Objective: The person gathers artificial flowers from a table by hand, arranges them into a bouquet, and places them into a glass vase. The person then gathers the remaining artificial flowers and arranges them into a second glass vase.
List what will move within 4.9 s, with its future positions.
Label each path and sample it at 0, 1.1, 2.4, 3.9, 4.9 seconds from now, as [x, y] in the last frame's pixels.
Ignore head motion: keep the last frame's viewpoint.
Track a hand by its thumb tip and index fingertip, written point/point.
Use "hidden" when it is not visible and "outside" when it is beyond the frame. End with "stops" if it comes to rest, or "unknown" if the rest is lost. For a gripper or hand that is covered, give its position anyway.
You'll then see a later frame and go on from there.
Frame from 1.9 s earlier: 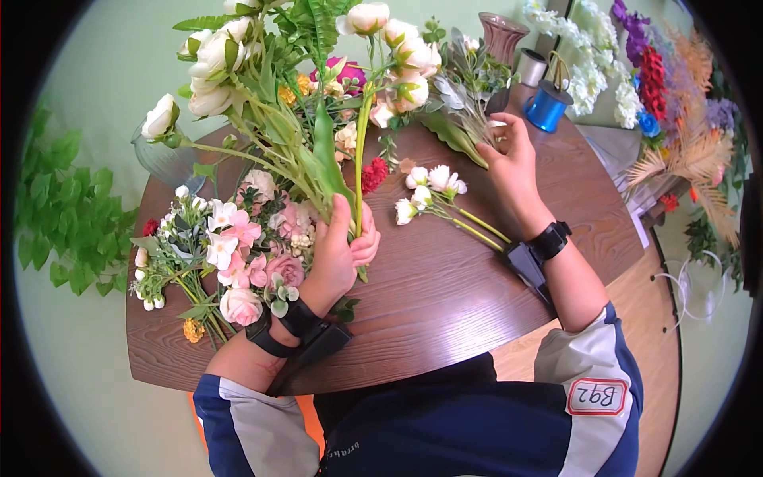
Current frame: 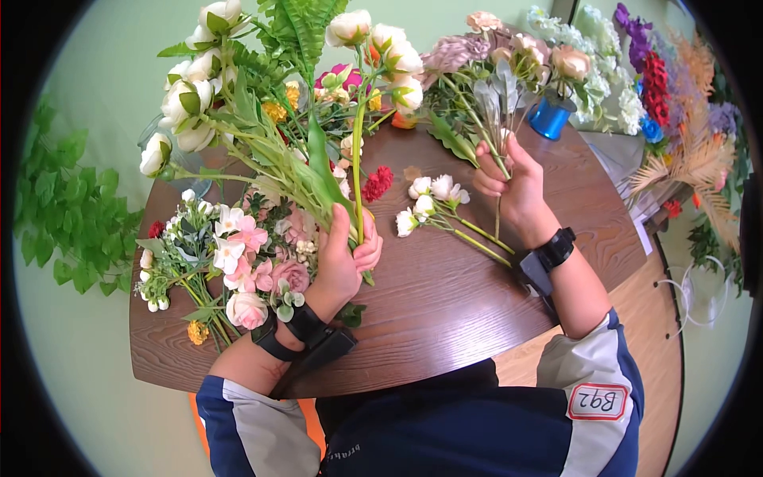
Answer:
bouquet of white roses, ferns and a red tulip: hidden [263, 130] [560, 127] [522, 133] [476, 107]
pale pink flower bunch with grey-green leaves: [501, 83] [458, 114] [398, 125] stops
right hand: [512, 132]/[484, 153] [475, 159]/[490, 131] [483, 217]/[478, 206] [447, 252]/[428, 212] [445, 203]/[448, 193]

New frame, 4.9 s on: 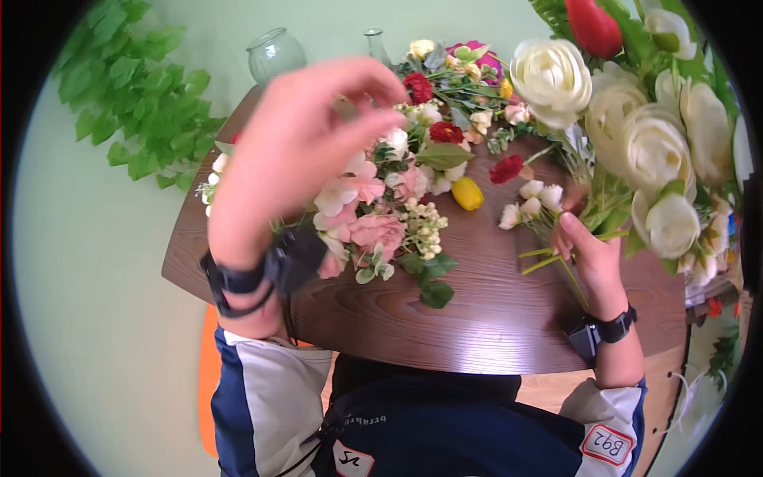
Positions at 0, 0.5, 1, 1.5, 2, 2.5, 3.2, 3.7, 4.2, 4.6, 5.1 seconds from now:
bouquet of white roses, ferns and a red tulip: [620, 137] [631, 124] [636, 123] [642, 127] [637, 126] [636, 127] [636, 127] [639, 125] [644, 123] hidden hidden
peach rose bunch with eucalyptus leaves: [453, 89] [453, 89] [439, 76] [448, 57] [473, 99] [466, 101] [463, 12] [466, 12] outside outside [475, 17]
left hand: [386, 122]/[395, 100] [355, 142]/[360, 116] [334, 85]/[333, 88] [307, 55]/[308, 58] [337, 120]/[336, 105] [382, 117]/[379, 119] [356, 67]/[364, 88] [364, 77]/[369, 98] [332, 57]/[346, 74] [297, 44]/[318, 56] [344, 57]/[347, 74]
right hand: [566, 212]/[569, 204] [584, 198]/[575, 195] [585, 199]/[574, 197] [588, 199]/[575, 196] [586, 197]/[573, 194] [586, 198]/[574, 195] [588, 199]/[575, 195] [589, 197]/[576, 195] [594, 194]/[578, 194] unknown

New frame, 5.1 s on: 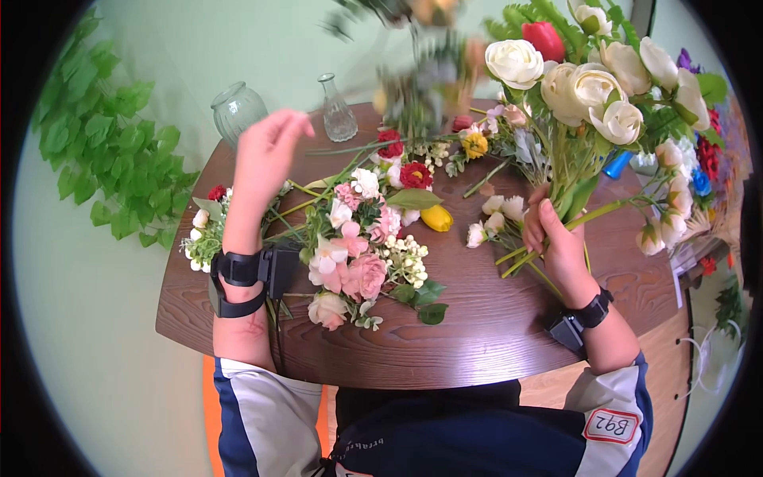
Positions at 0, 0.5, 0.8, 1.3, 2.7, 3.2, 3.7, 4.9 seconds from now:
bouquet of white roses, ferns and a red tulip: hidden hidden [586, 118] [586, 117] [604, 131] [633, 132] [565, 142] [560, 170]
peach rose bunch with eucalyptus leaves: [411, 54] [458, 99] [376, 19] [349, 19] [508, 185] [373, 157] [341, 190] [440, 188]
left hand: [297, 113]/[303, 127] [330, 133]/[329, 152] [274, 102]/[289, 120] [269, 104]/[285, 123] [501, 318]/[505, 303] [479, 273]/[478, 256] [471, 254]/[479, 250] [476, 298]/[487, 271]

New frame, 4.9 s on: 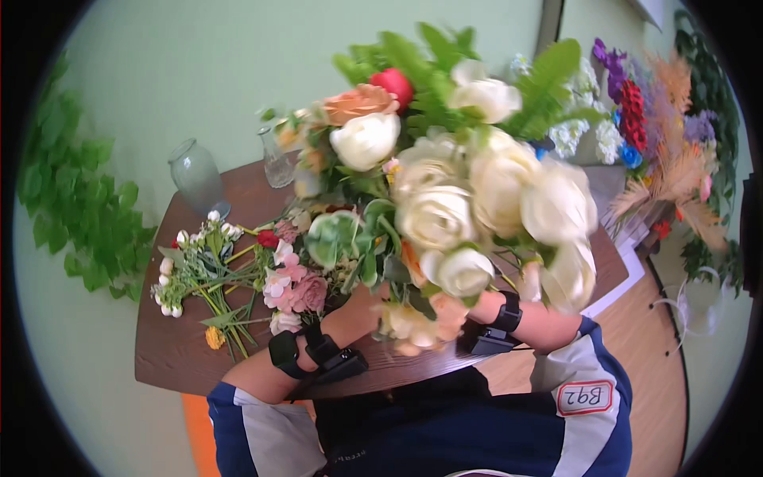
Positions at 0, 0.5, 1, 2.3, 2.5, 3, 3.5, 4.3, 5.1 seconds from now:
bouquet of white roses, ferns and a red tulip: [465, 179] [433, 115] [413, 178] [387, 197] [404, 176] [374, 178] [356, 177] [322, 162] [319, 176]
peach rose bunch with eucalyptus leaves: [364, 215] [375, 175] [331, 213] [354, 251] [388, 220] [338, 213] [312, 225] [251, 228] [226, 235]
left hand: [412, 302]/[416, 277] [373, 290]/[373, 271] [412, 292]/[413, 279] [371, 278]/[378, 259] [386, 275]/[377, 251] [383, 256]/[387, 235] [402, 273]/[382, 289] [389, 246]/[375, 264] [365, 274]/[365, 252]
right hand: [460, 303]/[453, 293] [382, 243]/[372, 236] [467, 256]/[457, 248] [286, 95]/[271, 68] [202, 157]/[202, 126] [242, 110]/[254, 70] [172, 172]/[168, 124] [505, 94]/[502, 78] [345, 246]/[348, 250]

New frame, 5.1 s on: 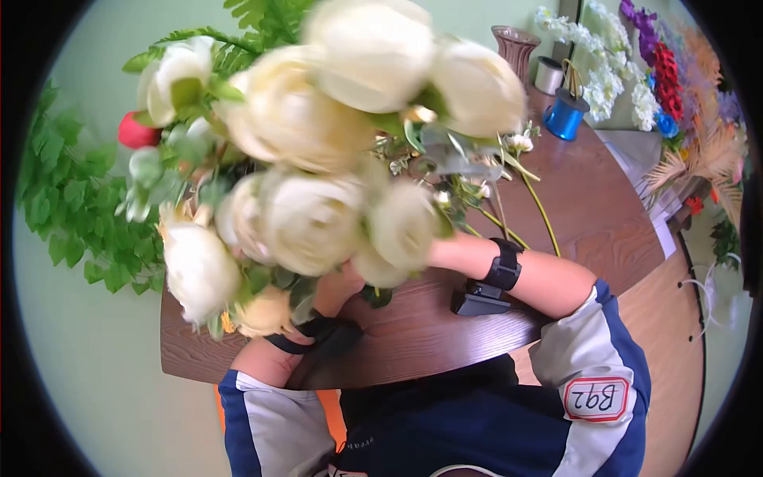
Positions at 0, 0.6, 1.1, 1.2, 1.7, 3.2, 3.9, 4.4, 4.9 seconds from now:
bouquet of white roses, ferns and a red tulip: [316, 155] [318, 160] [283, 151] [277, 146] [254, 180] [290, 162] [317, 157] [366, 145] [332, 156]
peach rose bunch with eucalyptus leaves: [221, 233] [229, 234] [230, 230] [230, 219] [228, 255] [263, 244] [297, 262] [383, 206] [349, 216]
yellow tulip: hidden hidden [376, 230] [376, 230] [377, 220] [542, 101] [469, 172] [510, 109] [509, 110]
left hand: [379, 256]/[379, 232] [396, 246]/[399, 250] [379, 232]/[371, 247] [370, 217]/[367, 232] [353, 204]/[357, 232] [349, 211]/[345, 234] [344, 226]/[348, 232] [361, 256]/[367, 254] [329, 251]/[354, 254]
right hand: [344, 237]/[350, 240] [345, 259]/[337, 239] [351, 241]/[344, 222] [362, 223]/[351, 209] [379, 237]/[371, 218] [510, 117]/[524, 71] [442, 156]/[461, 134] [479, 106]/[486, 72] [468, 106]/[503, 51]

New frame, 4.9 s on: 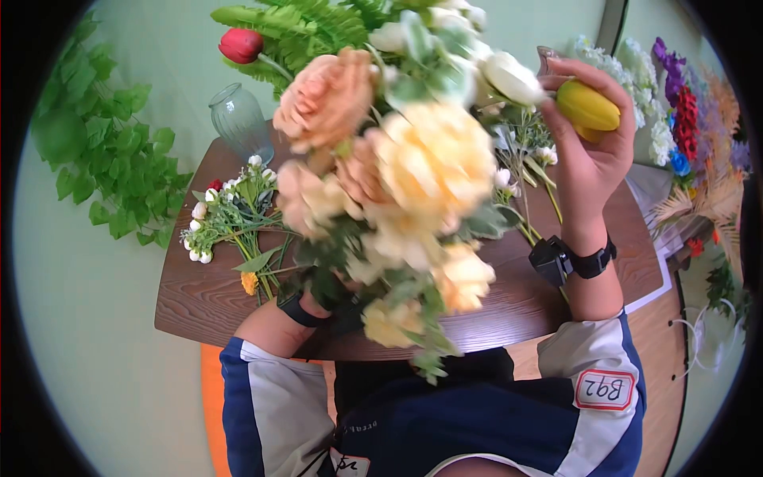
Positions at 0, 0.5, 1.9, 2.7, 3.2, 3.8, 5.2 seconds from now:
bouquet of white roses, ferns and a red tulip: [387, 131] [343, 124] [339, 131] [328, 127] [328, 128] [387, 139] [358, 121]
pale pink flower bunch with grey-green leaves: [515, 134] [515, 134] [515, 134] [528, 77] [509, 63] hidden [475, 117]
peach rose bunch with eucalyptus leaves: [393, 191] [337, 172] [319, 187] [289, 195] [295, 203] [386, 218] [360, 191]
yellow tulip: [587, 109] [527, 63] [540, 75] [529, 65] [543, 77] [591, 131] [558, 93]
orange tulip with green leaves: hidden hidden hidden [493, 138] [493, 138] [520, 162] [604, 45]
left hand: [368, 221]/[392, 228] [387, 201]/[402, 211] [432, 193]/[417, 208] [413, 200]/[388, 217] [417, 204]/[389, 219] [387, 187]/[371, 201] [338, 178]/[352, 174]
right hand: [548, 103]/[583, 70] [536, 91]/[567, 54] [490, 127]/[483, 123] [539, 95]/[549, 75] [530, 103]/[536, 85] [519, 119]/[514, 113] [593, 94]/[596, 77]

